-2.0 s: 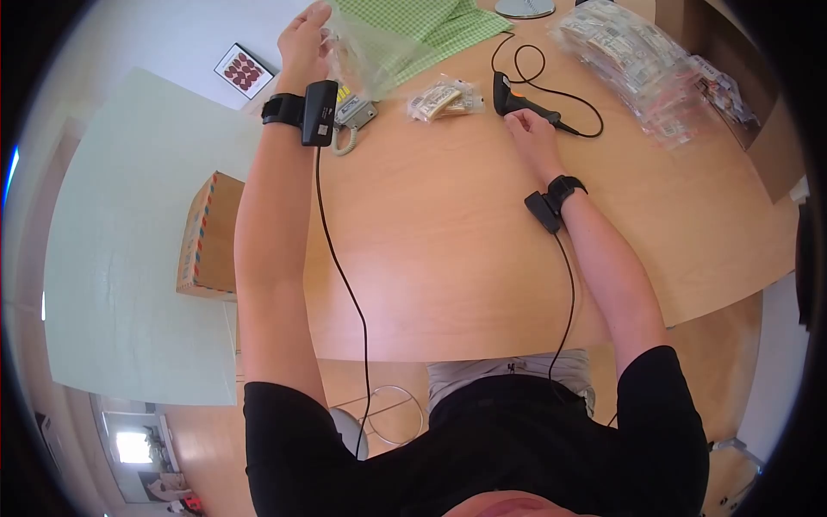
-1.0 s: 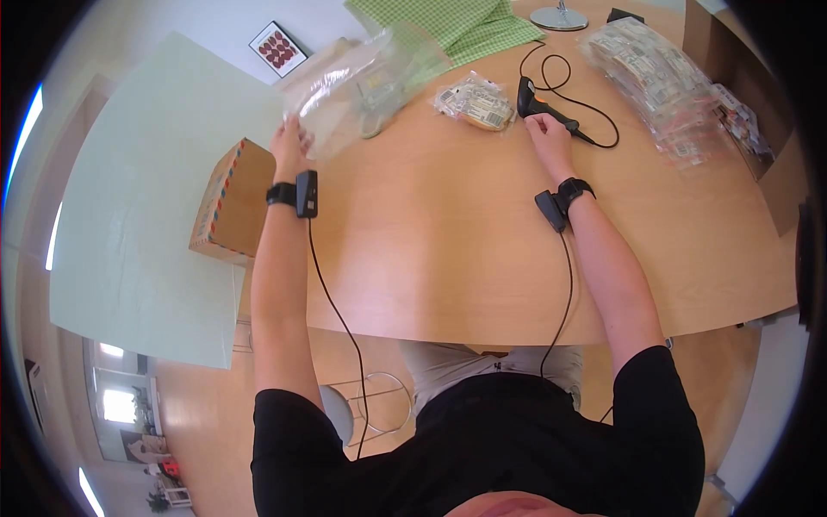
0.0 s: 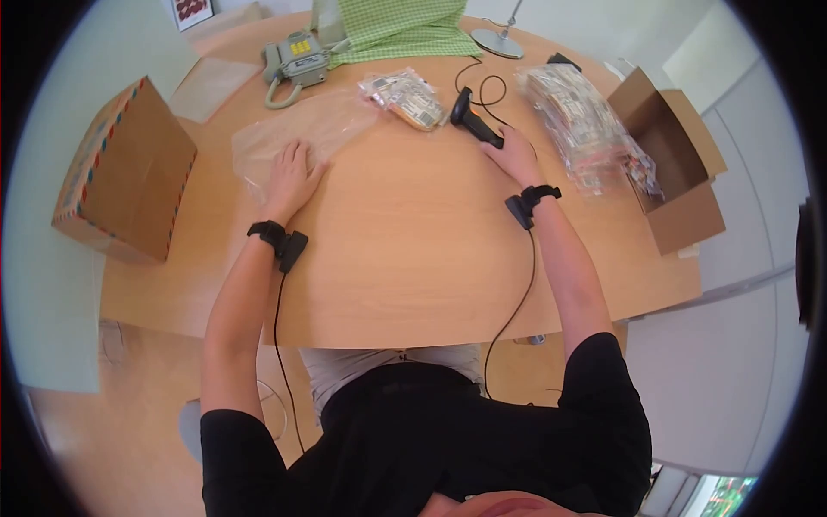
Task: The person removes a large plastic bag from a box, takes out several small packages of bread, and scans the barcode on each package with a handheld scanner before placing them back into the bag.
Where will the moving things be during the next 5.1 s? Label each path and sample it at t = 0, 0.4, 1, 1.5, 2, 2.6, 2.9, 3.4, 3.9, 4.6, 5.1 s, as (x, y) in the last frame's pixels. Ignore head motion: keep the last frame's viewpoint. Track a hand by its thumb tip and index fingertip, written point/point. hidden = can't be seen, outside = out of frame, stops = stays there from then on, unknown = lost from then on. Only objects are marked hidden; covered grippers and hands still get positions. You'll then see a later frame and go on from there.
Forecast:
clear empty zip bag: (300, 136) (376, 95) stops
black handheld barcode scanner: (476, 123) (493, 89) (518, 130) stops
stack of large clear zip bags: (575, 123) (575, 123) (575, 123) (575, 123) (573, 118) (561, 84) (542, 41) (428, 37) (384, 65) (392, 86) (403, 57)
bread packet with barcode: hidden hidden hidden hidden hidden hidden hidden hidden (412, 74) (414, 108) (425, 70)
left hand: (323, 164)/(302, 143) (322, 162)/(301, 142) (322, 163)/(305, 142) (322, 162)/(304, 142) (322, 161)/(303, 141) (322, 161)/(301, 142) (323, 161)/(301, 142) (318, 151)/(294, 123) (296, 70)/(318, 73) (335, 36)/(333, 45) outside
right hand: (485, 139)/(497, 131) (500, 106)/(509, 108) (530, 152)/(538, 141) (607, 133)/(601, 147) (598, 123)/(599, 141) (586, 73)/(587, 71) (578, 25)/(581, 24) (503, 2)/outside (457, 20)/(442, 11) (467, 89)/(452, 87) (465, 88)/(458, 91)

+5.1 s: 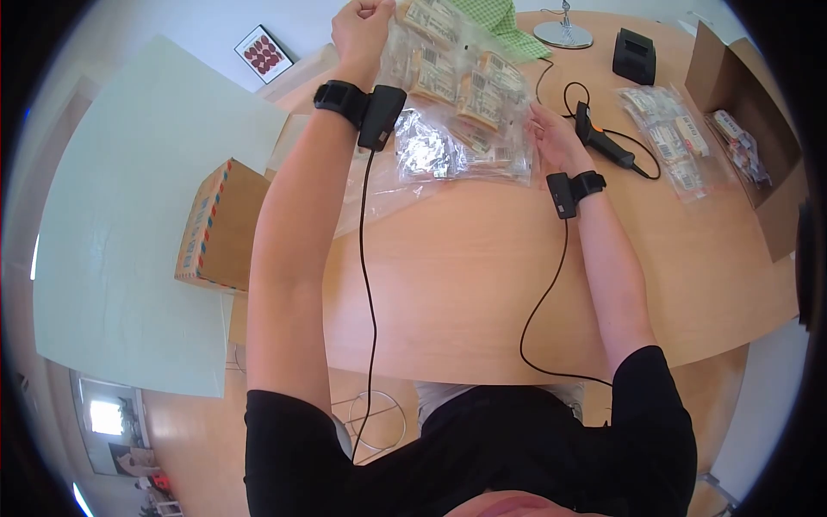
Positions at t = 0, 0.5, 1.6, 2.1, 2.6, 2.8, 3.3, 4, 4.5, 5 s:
stack of large clear zip bags: (459, 90) (455, 83) (387, 69) (445, 118) (461, 118) (466, 118) (461, 64) (455, 61) (429, 55) (454, 105)
bread packet with barcode: (482, 101) (503, 109) (520, 113) (521, 127) stops
left hand: (385, 5)/(379, 10) outside (291, 74)/(297, 76) (384, 140)/(385, 144) (390, 123)/(390, 120) (391, 86)/(390, 82) outside outside (333, 30)/(324, 26) (397, 132)/(395, 137)

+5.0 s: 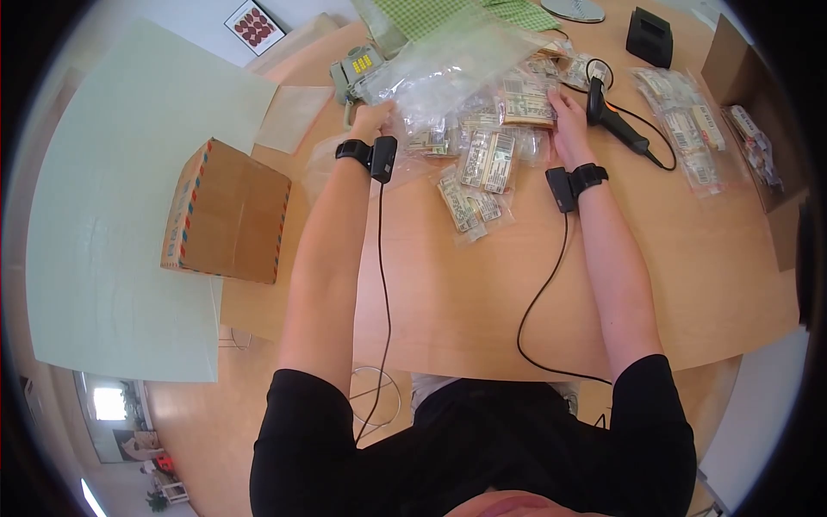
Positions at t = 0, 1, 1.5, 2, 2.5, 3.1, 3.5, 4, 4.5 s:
stack of large clear zip bags: (452, 75) (452, 34) (425, 96) (424, 71) (430, 17) (449, 81) (469, 76) (465, 33) (370, 9)
left hand: (390, 103)/(387, 108) outside (354, 119)/(350, 119) (347, 50)/(352, 53) outside (386, 100)/(387, 111) (399, 81)/(395, 90) outside outside

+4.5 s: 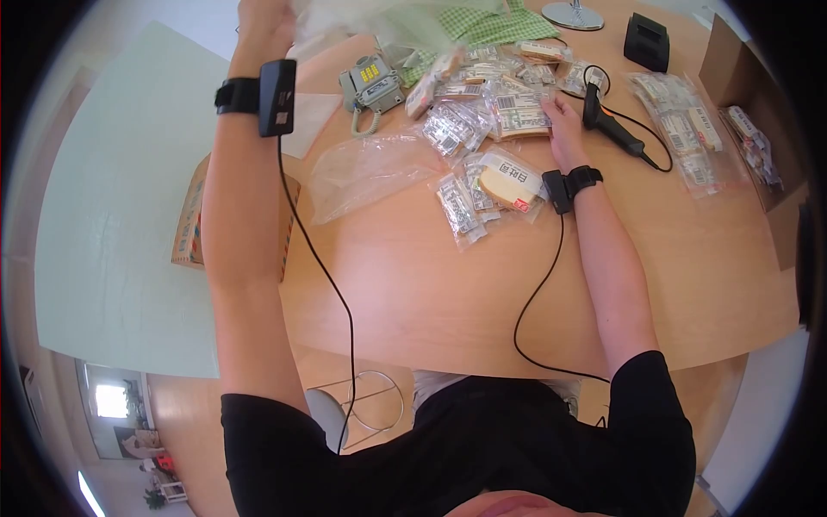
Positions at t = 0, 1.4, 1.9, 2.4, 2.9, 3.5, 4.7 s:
stack of large clear zip bags: (375, 21) (347, 169) (348, 177) stops
clear zip bag with red seal: (680, 131) (680, 131) (680, 131) (683, 126) (692, 113) (652, 38) (435, 61)
bread packet with white and red label: (508, 181) (504, 168) (512, 150) stops
bread packet with barcode: (521, 115) (542, 112) (542, 112) (542, 112) (542, 112) (542, 112) hidden
left hand: outside (424, 190)/(404, 158) (422, 192)/(404, 161) (422, 190)/(403, 161) (421, 190)/(402, 161) (409, 175)/(389, 149) (344, 29)/(355, 30)
right hand: (542, 97)/(541, 94) (476, 194)/(475, 138) (561, 110)/(579, 72) (703, 142)/(719, 144) (713, 115)/(717, 113) (685, 19)/(676, 7) (531, 78)/(516, 74)

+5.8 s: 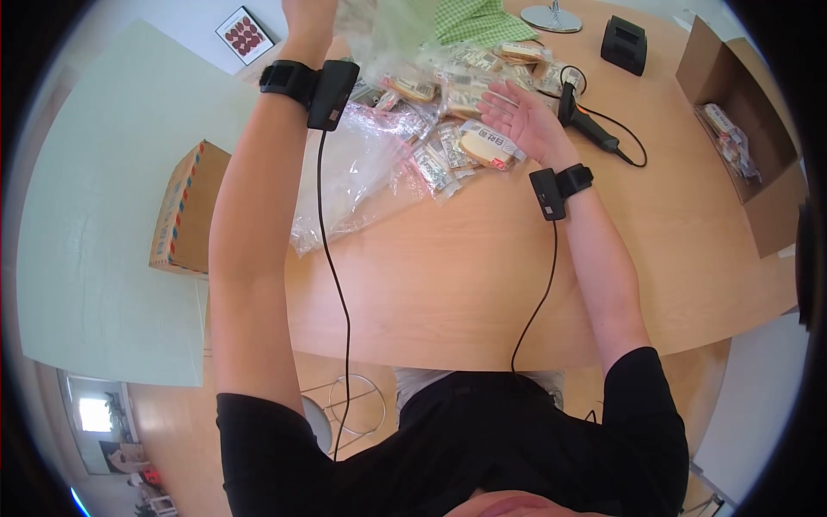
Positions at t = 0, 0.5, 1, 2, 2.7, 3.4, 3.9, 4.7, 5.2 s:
clear zip bag with red seal: (394, 32) (405, 31) (428, 40) (333, 154) (332, 152) (329, 142) (341, 130) (447, 206) (434, 211)
bread packet with white and red label: (488, 145) (488, 145) (488, 145) (488, 145) (500, 143) (506, 116) (508, 125) stops
left hand: outside outside outside (272, 151)/(252, 150) (387, 175)/(360, 146) (381, 168)/(361, 145) (339, 145)/(338, 145) (378, 202)/(351, 167) (378, 196)/(355, 161)
right hand: (510, 82)/(491, 87) (511, 78)/(488, 84) (509, 79)/(486, 85) (473, 105)/(475, 79) (454, 130)/(455, 80) (466, 101)/(466, 63) (500, 138)/(500, 131) (508, 179)/(505, 183) (504, 184)/(499, 184)

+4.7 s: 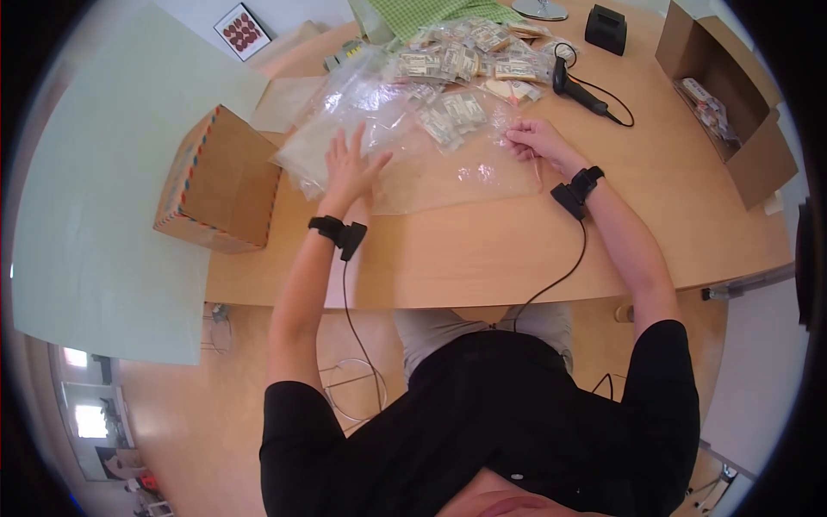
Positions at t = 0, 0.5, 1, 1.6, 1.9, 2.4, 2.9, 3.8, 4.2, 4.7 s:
clear zip bag with red seal: (452, 158) (423, 157) (374, 170) (356, 172) (350, 171) (341, 172) (334, 156) (346, 149) stops
bread packet with barcode: (441, 128) (441, 128) (443, 126) (445, 123) (457, 103) (468, 91) (461, 90) (474, 122) (482, 143) (491, 158)
bread packet with barcode: (465, 111) (465, 111) (465, 111) (452, 106) (470, 92) (482, 85) (473, 84) stops
left hand: (388, 154)/(364, 124) (386, 155)/(364, 127) (456, 150)/(442, 115) (447, 153)/(428, 118) (446, 153)/(427, 120) (449, 156)/(434, 133) (451, 155)/(442, 132) (446, 148)/(439, 121) (456, 160)/(454, 137) (461, 170)/(464, 144)
right hand: (506, 132)/(504, 138) (503, 136)/(499, 138) (449, 135)/(448, 138) (455, 146)/(444, 113) (470, 120)/(463, 95) (482, 101)/(480, 74) (476, 124)/(464, 98) (498, 149)/(491, 130) (563, 95)/(568, 77) (573, 96)/(581, 81)

